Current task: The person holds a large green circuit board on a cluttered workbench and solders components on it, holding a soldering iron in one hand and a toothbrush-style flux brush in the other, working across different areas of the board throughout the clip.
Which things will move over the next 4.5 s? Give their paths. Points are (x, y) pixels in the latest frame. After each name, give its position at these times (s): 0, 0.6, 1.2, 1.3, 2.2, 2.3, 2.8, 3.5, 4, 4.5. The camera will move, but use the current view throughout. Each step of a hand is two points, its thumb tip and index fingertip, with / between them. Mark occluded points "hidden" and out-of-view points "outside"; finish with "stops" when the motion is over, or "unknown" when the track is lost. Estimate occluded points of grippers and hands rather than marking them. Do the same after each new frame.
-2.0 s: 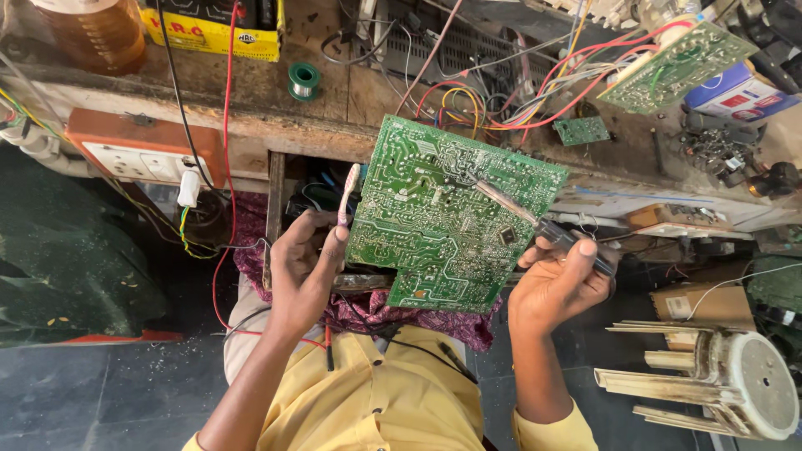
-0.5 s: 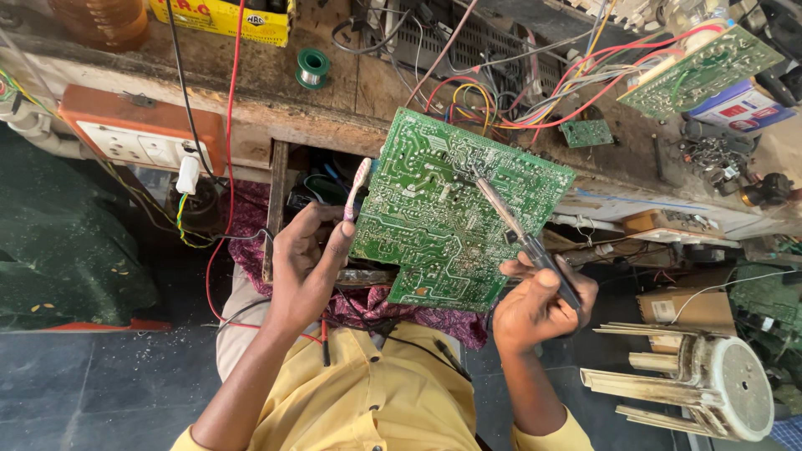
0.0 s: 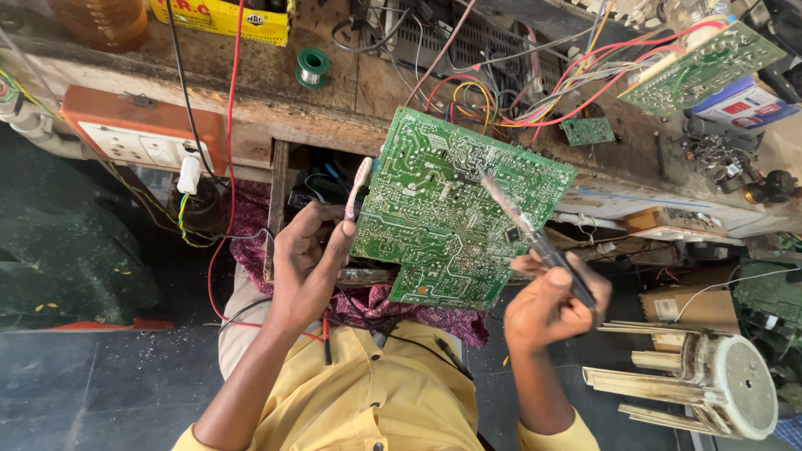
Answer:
soldering iron with black handle: (534, 238) (543, 236) (535, 238) (533, 238) (531, 238) (535, 235) (567, 239) (565, 204) (580, 179) (585, 182)
pink and white toothbrush: (351, 204) (352, 205) (352, 205) (352, 205) (351, 205) (360, 199) (433, 152) (342, 188) (337, 192) (444, 161)
left hand: (351, 224)/(356, 218) (354, 228)/(355, 220) (355, 226)/(356, 219) (355, 227)/(355, 220) (355, 225)/(356, 218) (362, 218)/(362, 209) (421, 169)/(418, 159) (336, 203)/(336, 203) (333, 207)/(335, 202) (432, 174)/(424, 173)
right hand: (563, 276)/(574, 260) (565, 266)/(586, 249) (548, 265)/(576, 251) (544, 266)/(575, 251) (543, 266)/(571, 253) (547, 263)/(575, 251) (595, 264)/(611, 251) (612, 215)/(600, 212) (634, 173)/(620, 184) (647, 175)/(639, 182)

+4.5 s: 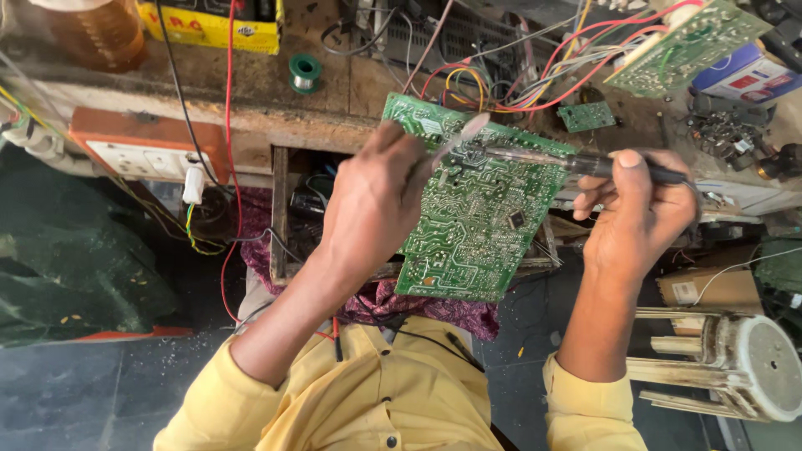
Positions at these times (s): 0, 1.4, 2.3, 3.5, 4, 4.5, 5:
soldering iron with black handle: (579, 164) (573, 169) (641, 205) (558, 207) (555, 202) (553, 204) (633, 220)
pink and white toothbrush: (439, 153) (391, 191) (438, 170) (384, 192) (382, 193) (404, 177) (444, 182)
left hand: (428, 166)/(420, 165) (383, 203)/(370, 203) (433, 182)/(424, 185) (375, 207)/(369, 210) (373, 208)/(367, 211) (395, 189)/(384, 190) (435, 189)/(428, 189)
right hand: (639, 153)/(632, 161) (627, 161)/(618, 168) (692, 225)/(679, 226) (586, 227)/(603, 211) (582, 223)/(601, 209) (581, 223)/(597, 211) (665, 242)/(674, 230)

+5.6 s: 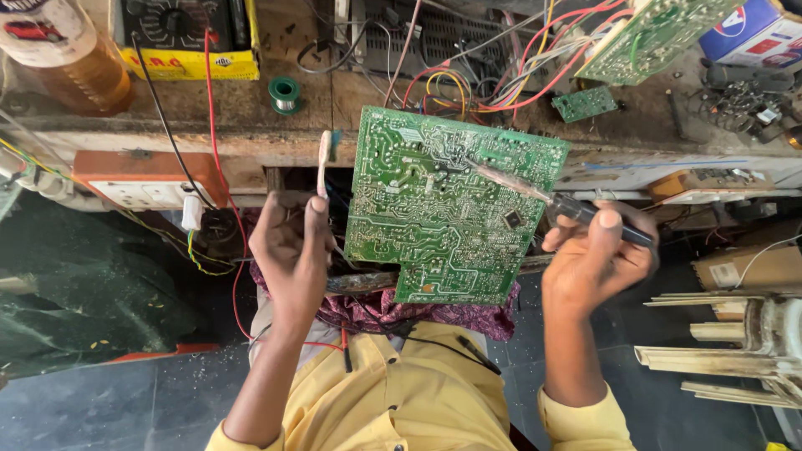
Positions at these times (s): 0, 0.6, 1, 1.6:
soldering iron with black handle: (559, 203) (534, 203) (533, 203) (544, 206)
pink and white toothbrush: (321, 183) (327, 202) stops
left hand: (323, 201)/(319, 203) (346, 226)/(336, 219) stops
right hand: (612, 214)/(606, 209) (587, 213)/(579, 213) (587, 215)/(577, 213) (602, 219)/(586, 217)

